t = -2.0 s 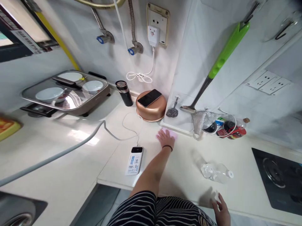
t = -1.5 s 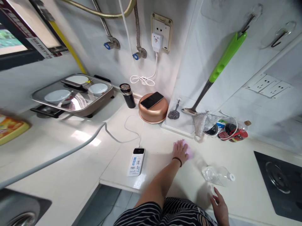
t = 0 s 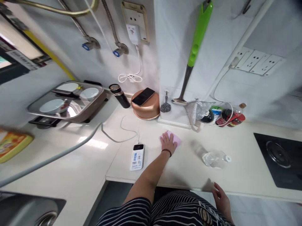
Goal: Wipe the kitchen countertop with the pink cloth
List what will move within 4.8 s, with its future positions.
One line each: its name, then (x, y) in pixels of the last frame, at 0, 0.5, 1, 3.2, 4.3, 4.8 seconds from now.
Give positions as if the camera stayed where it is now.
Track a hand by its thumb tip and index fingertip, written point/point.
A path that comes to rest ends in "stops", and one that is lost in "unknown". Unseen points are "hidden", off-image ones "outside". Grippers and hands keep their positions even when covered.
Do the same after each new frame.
pink cloth: (172, 139) (193, 173) (187, 150) (163, 150) (192, 172) (161, 133)
clear plastic bottle: (216, 159) (216, 159) (216, 159) (212, 153) (223, 167) (222, 168)
left hand: (175, 142)/(171, 134) (196, 182)/(198, 167) (189, 155)/(189, 145) (167, 155)/(165, 146) (197, 186)/(198, 169) (166, 134)/(159, 129)
right hand: (214, 190)/(214, 184) (216, 195)/(215, 188) (219, 197)/(218, 190) (209, 157)/(215, 150) (218, 170)/(228, 166) (221, 183)/(230, 178)

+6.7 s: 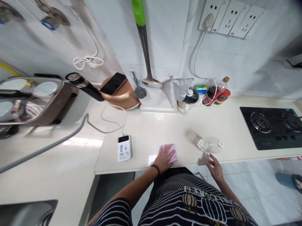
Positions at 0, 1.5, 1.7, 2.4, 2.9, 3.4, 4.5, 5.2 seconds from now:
pink cloth: (169, 153) (147, 125) (149, 130) (159, 145) (152, 138) (156, 145) (174, 139) (172, 150)
clear plastic bottle: (210, 145) (210, 145) (210, 145) (194, 144) (184, 143) (195, 141) (213, 146) (213, 143)
left hand: (172, 163)/(174, 151) (152, 126)/(145, 121) (155, 132)/(149, 126) (163, 149)/(161, 140) (157, 141)/(155, 133) (159, 151)/(157, 141) (178, 146)/(177, 135) (134, 146)/(115, 144)
right hand: (207, 162)/(209, 155) (205, 164)/(210, 157) (207, 162)/(216, 155) unknown

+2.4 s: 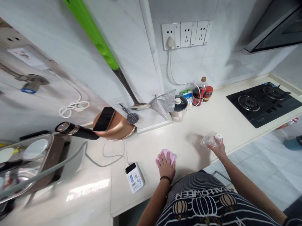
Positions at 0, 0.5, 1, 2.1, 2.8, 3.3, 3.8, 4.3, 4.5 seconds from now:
pink cloth: (168, 158) (159, 154) (164, 160) (180, 147) (181, 158) (181, 158) (181, 158) (181, 158) (183, 156)
clear plastic bottle: (199, 144) (190, 148) (198, 142) (216, 140) (215, 137) (215, 137) (215, 137) (213, 136) (215, 133)
white power bank: (135, 177) (135, 177) (135, 177) (135, 177) (133, 175) (136, 171) (159, 149) (159, 148) (153, 152)
left hand: (173, 161)/(168, 153) (164, 156)/(160, 149) (170, 164)/(164, 156) (185, 152)/(181, 142) (144, 169)/(125, 175) (145, 168)/(128, 169) (165, 150)/(154, 143) (168, 147)/(158, 141) (179, 151)/(174, 145)

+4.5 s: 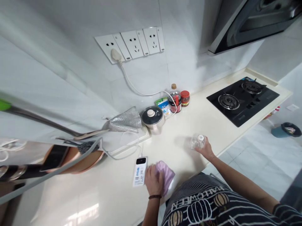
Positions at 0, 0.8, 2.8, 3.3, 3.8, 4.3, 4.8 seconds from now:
pink cloth: (163, 176) (162, 169) (184, 117) (190, 121) (173, 128) (183, 151) (179, 138)
clear plastic bottle: (197, 142) (198, 141) (215, 134) (215, 134) (200, 126) (187, 119) (182, 117)
left hand: (159, 171)/(153, 164) (165, 167)/(163, 168) (189, 118)/(187, 113) (196, 124)/(194, 118) (179, 130)/(177, 123) (187, 155)/(187, 144) (186, 141)/(184, 133)
right hand: (196, 147)/(200, 136) (205, 145)/(197, 136) (214, 137)/(220, 130) (214, 137)/(220, 130) unknown

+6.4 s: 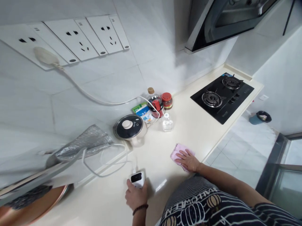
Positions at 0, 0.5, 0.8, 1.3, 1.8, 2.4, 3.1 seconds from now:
pink cloth: (182, 156) (192, 132) (195, 119) (183, 135) (209, 118) (181, 161) (213, 132)
white power bank: (138, 181) (146, 173) (146, 173) (147, 179) stops
left hand: (144, 179)/(126, 181) (152, 171)/(136, 174) (152, 169)/(135, 175) (168, 180)/(168, 180) (167, 178)/(165, 177) (168, 176)/(161, 175) (169, 176)/(162, 172)
right hand: (181, 165)/(174, 160) (191, 137)/(186, 130) (193, 124)/(189, 118) (182, 141)/(176, 137) (206, 122)/(204, 116) (184, 170)/(175, 167) (210, 135)/(208, 128)

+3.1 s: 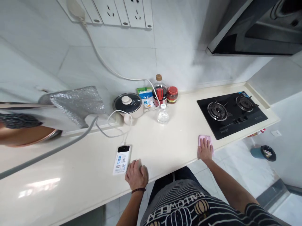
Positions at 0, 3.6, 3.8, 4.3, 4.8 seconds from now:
pink cloth: (205, 145) (209, 141) (207, 144) (200, 124) (195, 120)
right hand: (200, 146)/(201, 139) (204, 144)/(204, 137) (202, 147)/(202, 140) (196, 126)/(195, 121) (192, 124)/(190, 118)

